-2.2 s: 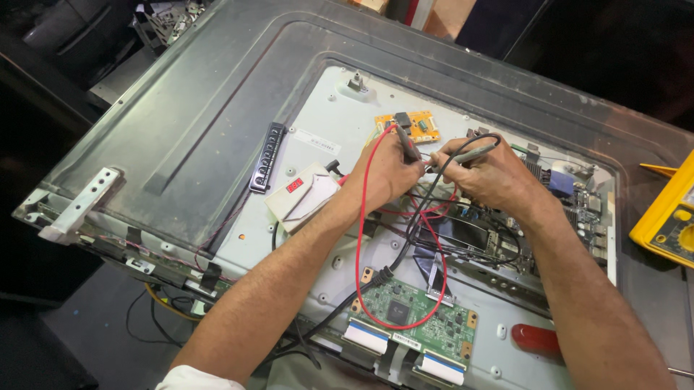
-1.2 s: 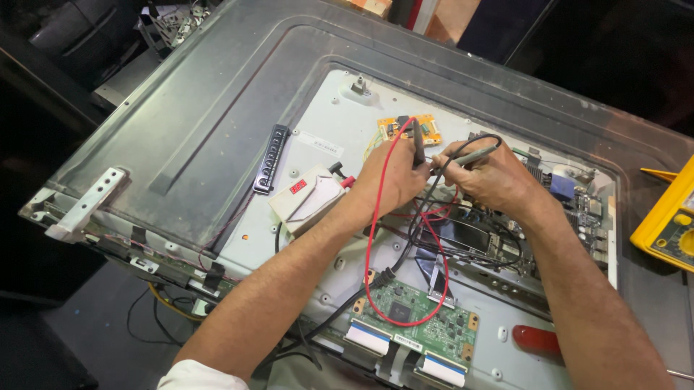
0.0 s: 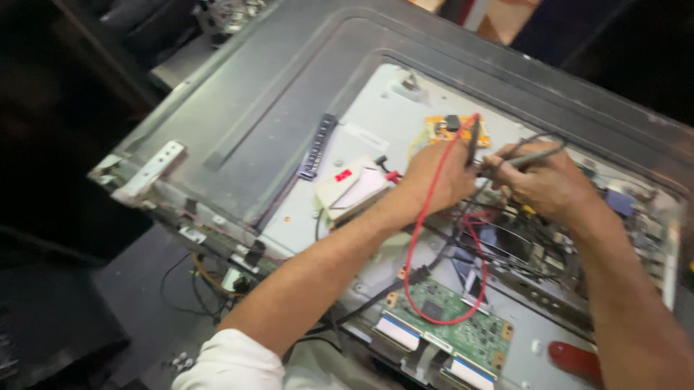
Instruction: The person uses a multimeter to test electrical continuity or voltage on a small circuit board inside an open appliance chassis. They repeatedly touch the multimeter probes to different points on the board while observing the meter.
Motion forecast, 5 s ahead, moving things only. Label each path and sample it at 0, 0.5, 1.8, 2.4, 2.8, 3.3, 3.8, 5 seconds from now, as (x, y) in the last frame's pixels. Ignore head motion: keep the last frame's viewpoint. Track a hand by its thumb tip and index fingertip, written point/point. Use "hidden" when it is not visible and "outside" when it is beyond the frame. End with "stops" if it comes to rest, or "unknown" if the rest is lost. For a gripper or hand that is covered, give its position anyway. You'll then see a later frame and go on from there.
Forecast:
grey test probe with red lead: (473, 141) (470, 142) (467, 145) (463, 148) (463, 149) (460, 141) (459, 138) (454, 145)
grey test probe with black lead: (526, 159) (517, 160) (516, 161) (511, 162) (508, 161) (504, 153) (501, 152) (499, 160)
left hand: (475, 168)/(464, 165) (468, 168)/(461, 163) (472, 167)/(459, 167) (466, 171)/(457, 167) (461, 173)/(451, 167) (456, 171)/(448, 163) (454, 169)/(446, 162) (452, 174)/(445, 164)
right hand: (495, 166)/(487, 167) (487, 163)/(485, 168) (485, 163)/(484, 172) (483, 167)/(482, 177) (477, 169)/(479, 179) (469, 159)/(469, 167) (467, 158)/(465, 166) (466, 164)/(475, 177)

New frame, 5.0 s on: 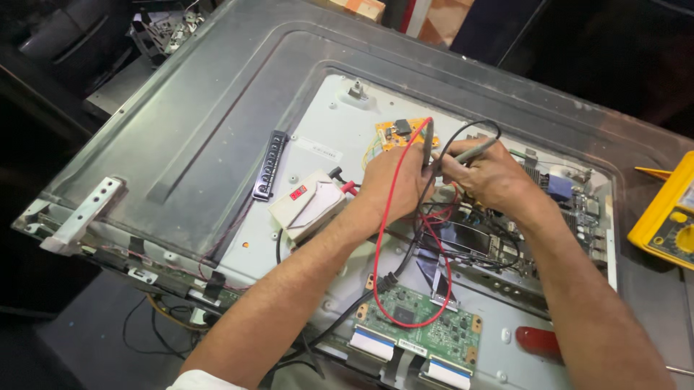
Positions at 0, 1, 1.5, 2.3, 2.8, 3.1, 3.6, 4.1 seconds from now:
right hand: (441, 161)/(450, 173) (442, 162)/(445, 170) (437, 174)/(438, 177) (436, 165)/(438, 176) (431, 161)/(430, 166) (431, 163)/(428, 167) (433, 161)/(431, 166) (432, 164)/(434, 169)

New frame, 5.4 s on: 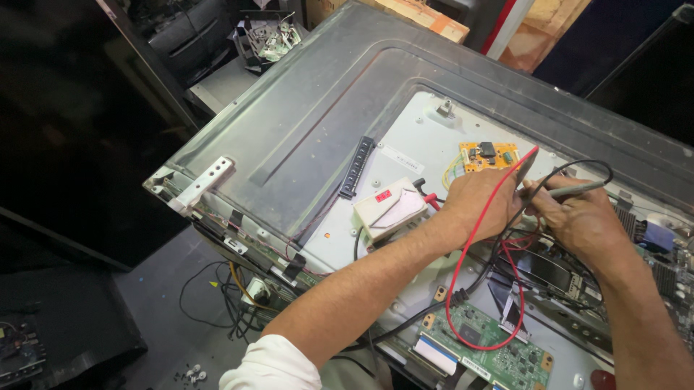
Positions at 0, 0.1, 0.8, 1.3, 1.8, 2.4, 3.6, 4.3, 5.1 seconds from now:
grey test probe with red lead: (524, 170) (524, 170) (525, 169) (523, 172) (523, 170) (518, 176) (537, 195) stops
grey test probe with black lead: (568, 191) (568, 191) (570, 190) (567, 193) (566, 192) (568, 196) (590, 217) stops
left hand: (518, 198)/(509, 188) (518, 198)/(509, 189) (517, 195)/(507, 191) (517, 198)/(506, 192) (517, 197)/(508, 188) (517, 199)/(507, 190) (539, 224)/(531, 213) (535, 227)/(525, 214) (533, 222)/(524, 211)
right hand: (529, 190)/(525, 193) (530, 190)/(527, 195) (532, 190)/(526, 195) (529, 191)/(526, 194) (529, 192)/(527, 193) (530, 196)/(526, 206) (558, 214)/(558, 232) (557, 219)/(553, 231) (563, 233)/(580, 247)

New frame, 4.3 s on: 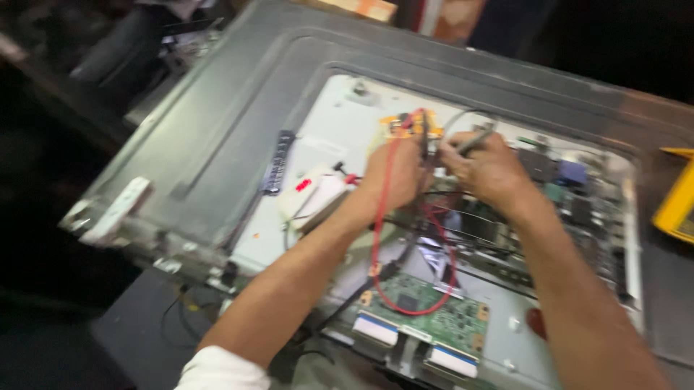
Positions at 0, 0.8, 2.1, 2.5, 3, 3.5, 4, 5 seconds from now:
grey test probe with red lead: (424, 134) (421, 131) (419, 133) (413, 137) (409, 140) (404, 138) (407, 147) (397, 144)
grey test probe with black lead: (470, 144) (463, 141) (462, 143) (459, 145) (457, 147) (453, 153) (449, 162) (437, 204)
left hand: (429, 165)/(421, 155) (424, 160)/(417, 152) (423, 161)/(414, 155) (419, 166)/(416, 158) (416, 167)/(412, 158) (419, 170)/(410, 165) (414, 174)/(412, 169) (403, 167)/(395, 163)
right hand: (442, 152)/(442, 164) (446, 163)/(457, 172) (439, 164)/(454, 171) (436, 163)/(447, 171) (428, 151)/(430, 161) (432, 155)/(437, 169) (423, 165)/(423, 172) (422, 207)/(417, 181)

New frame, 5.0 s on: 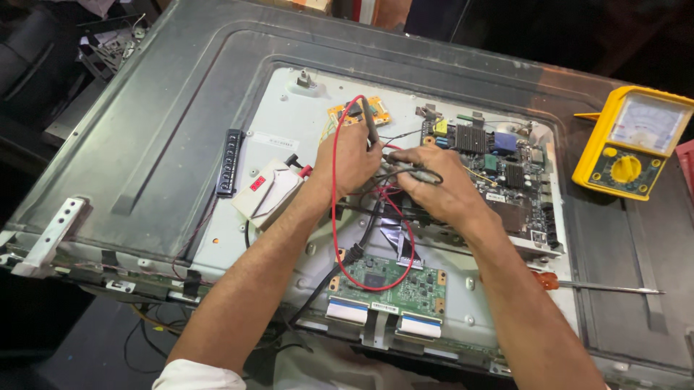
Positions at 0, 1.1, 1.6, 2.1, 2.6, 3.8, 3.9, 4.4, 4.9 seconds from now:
left hand: (379, 143)/(370, 141) (373, 134)/(368, 132) (369, 134)/(364, 132) (365, 138)/(359, 136) stops
right hand: (403, 176)/(395, 154) (392, 172)/(387, 155) (386, 172)/(381, 156) (387, 172)/(380, 154) (386, 169)/(380, 153) (385, 166)/(379, 151) stops

